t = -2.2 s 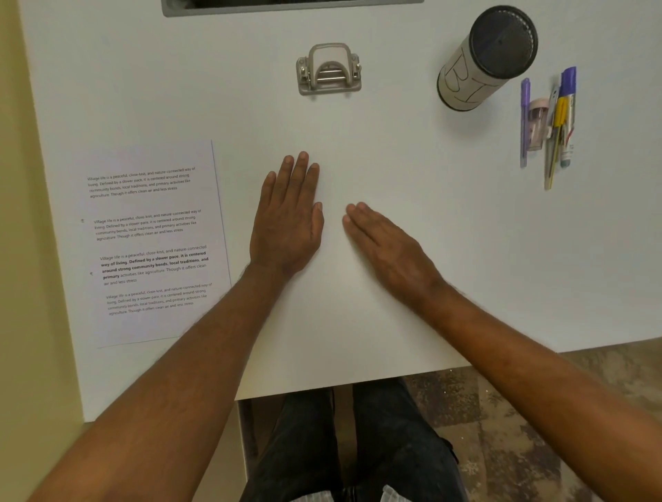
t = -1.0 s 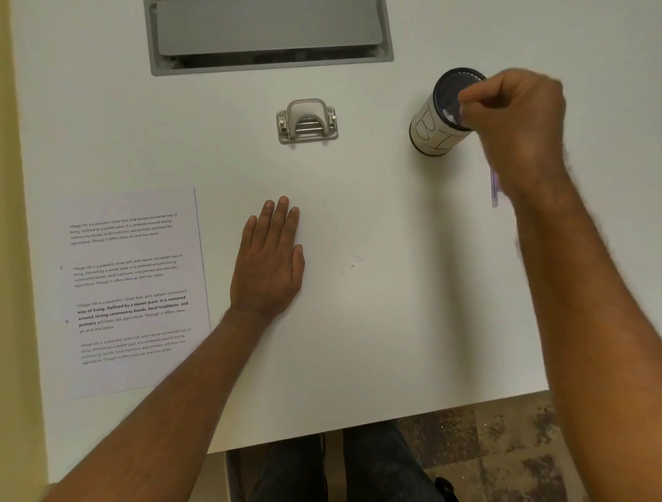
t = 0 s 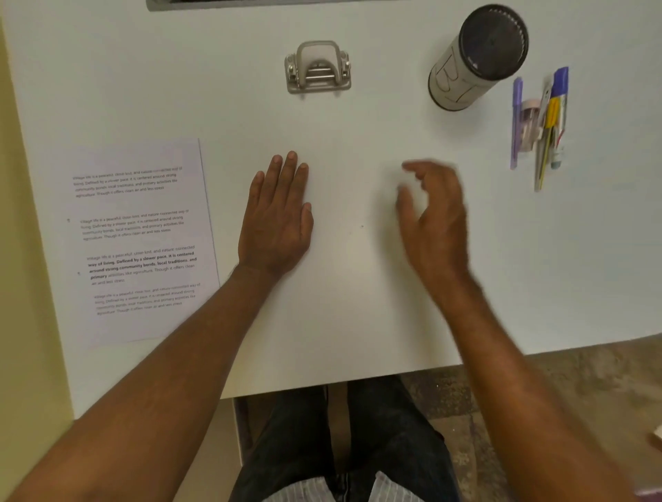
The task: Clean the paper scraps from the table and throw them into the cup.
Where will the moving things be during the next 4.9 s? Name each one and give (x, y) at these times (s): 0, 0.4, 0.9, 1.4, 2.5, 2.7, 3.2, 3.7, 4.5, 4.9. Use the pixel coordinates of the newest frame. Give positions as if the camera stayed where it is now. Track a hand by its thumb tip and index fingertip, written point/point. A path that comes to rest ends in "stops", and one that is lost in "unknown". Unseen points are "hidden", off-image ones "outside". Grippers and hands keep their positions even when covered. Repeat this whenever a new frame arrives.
small white paper scraps: (361, 225) (361, 225) (361, 225) hidden (383, 194) (479, 96) hidden hidden hidden hidden
right hand: (409, 188)/(412, 167) (334, 226)/(366, 194) (346, 224)/(396, 189) (343, 208)/(343, 177) (390, 192)/(389, 184) (470, 107)/(472, 90) (526, 23)/(500, 16) (525, 18)/(505, 4) (390, 171)/(415, 129) (336, 240)/(341, 196)

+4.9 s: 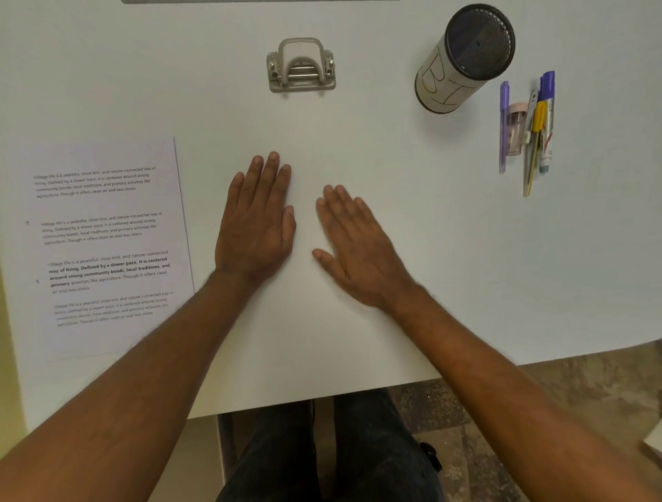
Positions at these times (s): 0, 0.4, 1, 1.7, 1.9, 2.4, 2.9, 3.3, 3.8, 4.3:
right hand: (320, 245)/(326, 199) (338, 275)/(378, 239) (335, 214)/(355, 177) (316, 216)/(350, 176) (323, 209)/(337, 165) (334, 237)/(369, 205) (343, 209)/(345, 207) (362, 206)/(354, 203) (505, 46)/(501, 50) (500, 21)/(485, 7)

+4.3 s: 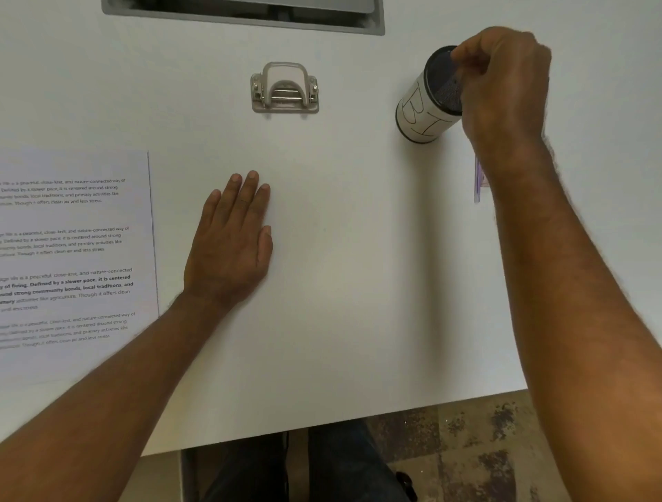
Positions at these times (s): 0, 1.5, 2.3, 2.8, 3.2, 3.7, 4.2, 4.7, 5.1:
right hand: (475, 63)/(461, 49) (305, 259)/(331, 221) (314, 235)/(324, 214) (314, 227)/(316, 227) (345, 225)/(339, 225) (459, 99)/(461, 102) (469, 69)/(469, 62) (476, 90)/(463, 77) (321, 241)/(362, 210)

